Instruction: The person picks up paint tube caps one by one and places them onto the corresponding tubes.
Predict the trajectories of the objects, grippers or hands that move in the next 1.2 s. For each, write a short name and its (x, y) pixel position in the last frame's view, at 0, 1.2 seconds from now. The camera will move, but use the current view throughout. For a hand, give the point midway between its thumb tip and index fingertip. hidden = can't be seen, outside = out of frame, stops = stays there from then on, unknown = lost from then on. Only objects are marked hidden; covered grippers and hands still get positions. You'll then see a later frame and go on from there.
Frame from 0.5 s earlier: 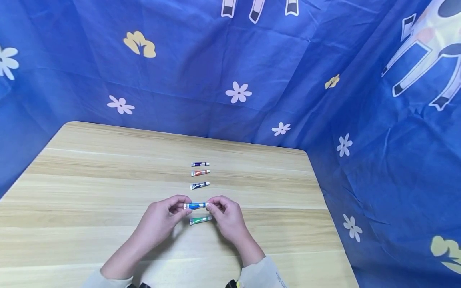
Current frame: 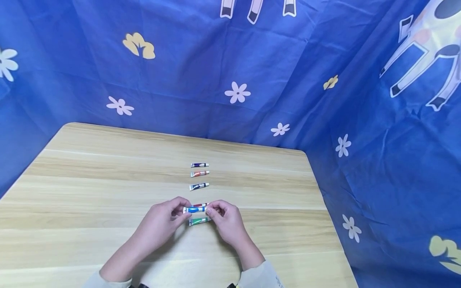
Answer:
light blue paint tube with white cap: (195, 210) (198, 234)
left hand: (178, 213) (181, 238)
right hand: (193, 211) (209, 206)

